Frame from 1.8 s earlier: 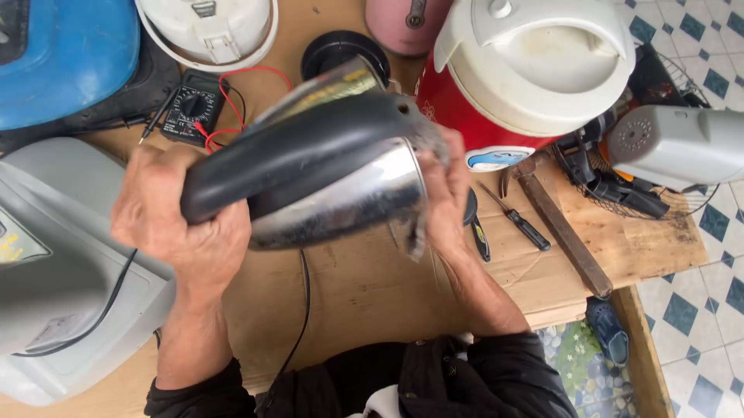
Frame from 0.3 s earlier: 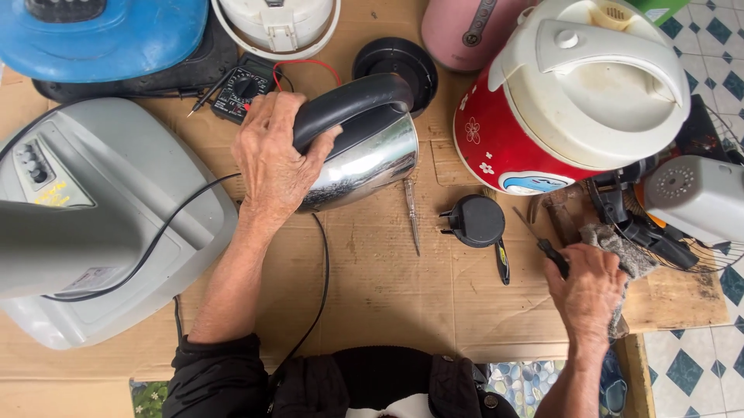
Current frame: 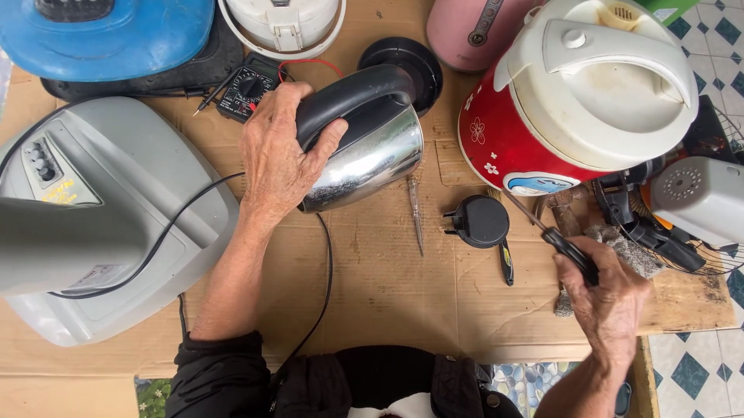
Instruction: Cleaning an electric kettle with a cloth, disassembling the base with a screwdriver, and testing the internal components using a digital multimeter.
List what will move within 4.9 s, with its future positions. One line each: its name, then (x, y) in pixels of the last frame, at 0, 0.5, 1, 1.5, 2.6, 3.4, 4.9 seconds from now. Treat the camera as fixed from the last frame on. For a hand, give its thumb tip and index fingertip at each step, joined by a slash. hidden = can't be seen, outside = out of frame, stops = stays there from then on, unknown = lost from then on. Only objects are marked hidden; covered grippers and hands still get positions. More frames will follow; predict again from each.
stainless steel electric kettle: (358, 149) (362, 176) (376, 173) (368, 158) (360, 138) (359, 204) (371, 169)
black kettle lid with red ring: (481, 221) (481, 221) (481, 221) (481, 221) (475, 210) (425, 217) (405, 120)
black-handled screwdriver: (558, 242) (493, 211) (530, 223) (573, 246) (537, 262) stops
left hand: (340, 120)/(309, 96) (371, 115)/(374, 66) (373, 93)/(360, 55) (342, 74)/(330, 46) (318, 102)/(331, 49) (378, 105)/(379, 126) (402, 212)/(347, 113)
right hand: (563, 258)/(572, 245) (506, 219)/(529, 207) (550, 244)/(585, 217) (559, 237)/(579, 233) (478, 229)/(484, 199) (442, 198)/(441, 177) (430, 128)/(401, 99)

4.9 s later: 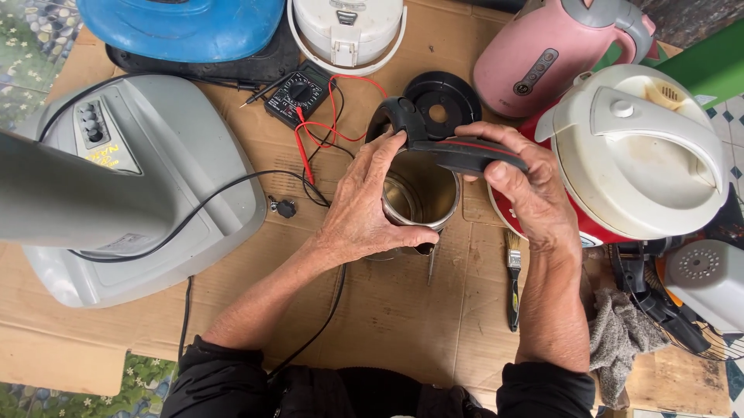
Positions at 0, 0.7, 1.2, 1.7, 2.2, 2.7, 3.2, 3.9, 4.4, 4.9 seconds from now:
stainless steel electric kettle: (413, 192) (405, 195) (398, 195) (397, 191) (408, 193) (388, 220) (384, 222) (381, 221) (369, 230) (370, 203)
black kettle lid with red ring: (467, 154) (446, 158) (429, 178) (410, 198) (428, 207) (406, 232) (398, 235) (400, 229) (373, 221) (387, 199)
left hand: (433, 238)/(402, 136) (434, 239)/(397, 135) (435, 239)/(397, 135) (428, 245)/(397, 127) (405, 271)/(422, 135) (414, 141)/(422, 145) (395, 133)/(409, 153) (415, 139)/(414, 159) (416, 148)/(420, 141) (384, 115)/(389, 136)
right hand: (491, 167)/(460, 133) (451, 181)/(437, 136) (413, 209)/(421, 148) (390, 248)/(409, 167) (400, 257)/(454, 170) (371, 281)/(436, 203) (373, 277)/(420, 219) (391, 267)/(418, 198) (349, 254)/(361, 157) (370, 240)/(393, 177)

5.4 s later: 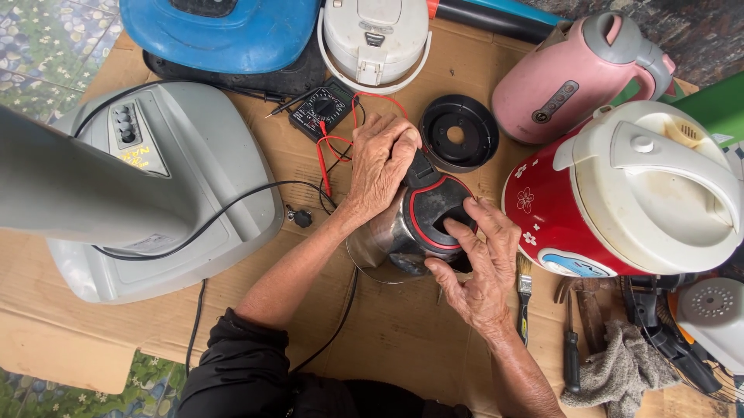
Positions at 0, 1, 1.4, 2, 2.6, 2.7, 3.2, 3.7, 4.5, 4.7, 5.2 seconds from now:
stainless steel electric kettle: (401, 226) (404, 232) (408, 229) (400, 225) (394, 225) (393, 224) (399, 237) (407, 242) (421, 244) (420, 245) (419, 229)
black kettle lid with red ring: (441, 214) (448, 198) (447, 163) (438, 211) (426, 221) (427, 219) (424, 255) (419, 257) (424, 249) (421, 242) (409, 223)
left hand: (411, 131)/(418, 151) (412, 128)/(422, 149) (413, 126)/(422, 150) (411, 128)/(422, 147) (377, 125)/(401, 136) (369, 122)/(397, 139) (414, 118)/(431, 145) (432, 255)/(426, 143) (431, 266)/(460, 193) (427, 257)/(456, 184) (411, 227)/(436, 184)
right hand: (424, 259)/(447, 220) (445, 236)/(458, 199) (443, 166)/(446, 134) (428, 269)/(436, 196) (403, 301)/(433, 207) (407, 298)/(448, 207) (387, 295)/(439, 265) (384, 290)/(437, 263) (388, 294)/(441, 268) (407, 311)/(448, 262) (499, 311)/(519, 291)

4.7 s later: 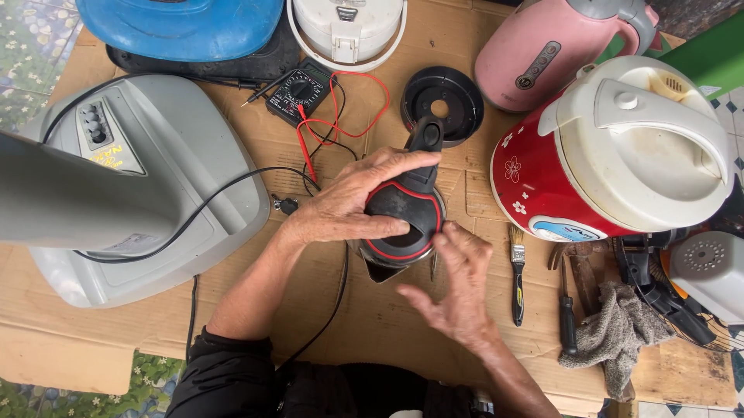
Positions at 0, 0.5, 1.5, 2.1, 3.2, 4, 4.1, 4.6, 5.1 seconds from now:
stainless steel electric kettle: (401, 221) (399, 205) (407, 183) (408, 187) (417, 200) (422, 200) (423, 201) (424, 210) (421, 202)
black kettle lid with red ring: (402, 218) (389, 200) (370, 174) (371, 182) (403, 202) (423, 206) (427, 208) (429, 213) (428, 205)
small paintbrush with black handle: (517, 273) (518, 256) (520, 265) (463, 213) (516, 273) stops
left hand: (409, 232)/(433, 155) (391, 204)/(414, 157) (368, 184)/(389, 135) (366, 191)/(393, 144) (400, 205)/(433, 160) (430, 250)/(452, 163) (432, 254)/(455, 169) (445, 248)/(464, 169) (398, 170)/(437, 132)
right hand: (398, 289)/(435, 237) (493, 282)/(512, 261) (513, 282)/(520, 275) (464, 237)/(474, 200) (471, 260)/(503, 218) (409, 258)/(463, 168) (409, 261)/(465, 171) (417, 258)/(446, 201) (406, 256)/(452, 191)

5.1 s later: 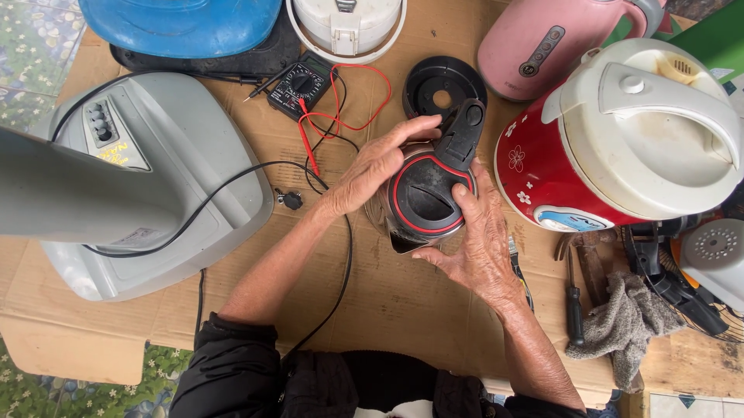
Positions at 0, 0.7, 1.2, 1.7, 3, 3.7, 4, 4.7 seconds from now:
stainless steel electric kettle: (424, 192) (415, 204) (428, 186) (423, 190) (392, 185) (379, 171) (373, 169) (414, 169)
black kettle lid with red ring: (431, 195) (417, 218) (508, 143) (480, 129) hidden hidden hidden (442, 101)
left hand: (400, 159)/(439, 121) (391, 150)/(416, 149) (367, 151)/(381, 153) (370, 185)/(373, 165) (315, 181)/(343, 138) (293, 147)/(337, 128) (294, 143)/(337, 131) (374, 184)/(378, 157)
right hand: (410, 247)/(455, 180) (410, 255)/(440, 213) (459, 243)/(550, 144) (453, 207)/(506, 126) (450, 189)/(469, 144) (442, 156)/(446, 126) (435, 156)/(444, 123) (488, 129)/(458, 112)

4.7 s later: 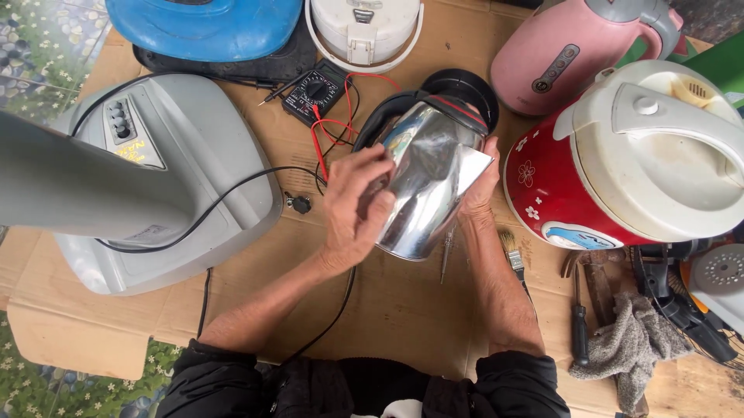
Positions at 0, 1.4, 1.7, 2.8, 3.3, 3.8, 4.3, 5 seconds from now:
stainless steel electric kettle: (424, 176) (430, 191) (431, 193) (434, 212) (436, 213) (430, 215) (438, 194) (422, 162)
black kettle lid with red ring: (456, 111) (424, 113) (428, 120) (445, 137) (447, 139) (446, 140) (443, 120) (404, 95)
clear-handled tester screwdriver: (446, 250) hidden hidden (534, 177) (574, 187) (476, 137) (523, 142) (443, 244)
left hand: (387, 190)/(392, 163) (384, 122)/(379, 117) (386, 128)/(380, 119) (401, 148)/(397, 125) (396, 152)/(419, 124) (404, 154)/(426, 129) (407, 148)/(415, 114) (380, 117)/(379, 98)
right hand: (501, 141)/(471, 122) (465, 271)/(490, 233) (468, 256)/(484, 233) (542, 184)/(599, 172) (591, 195)/(649, 187) (487, 155)/(471, 131) (518, 149)/(518, 127) (437, 250)/(431, 238)

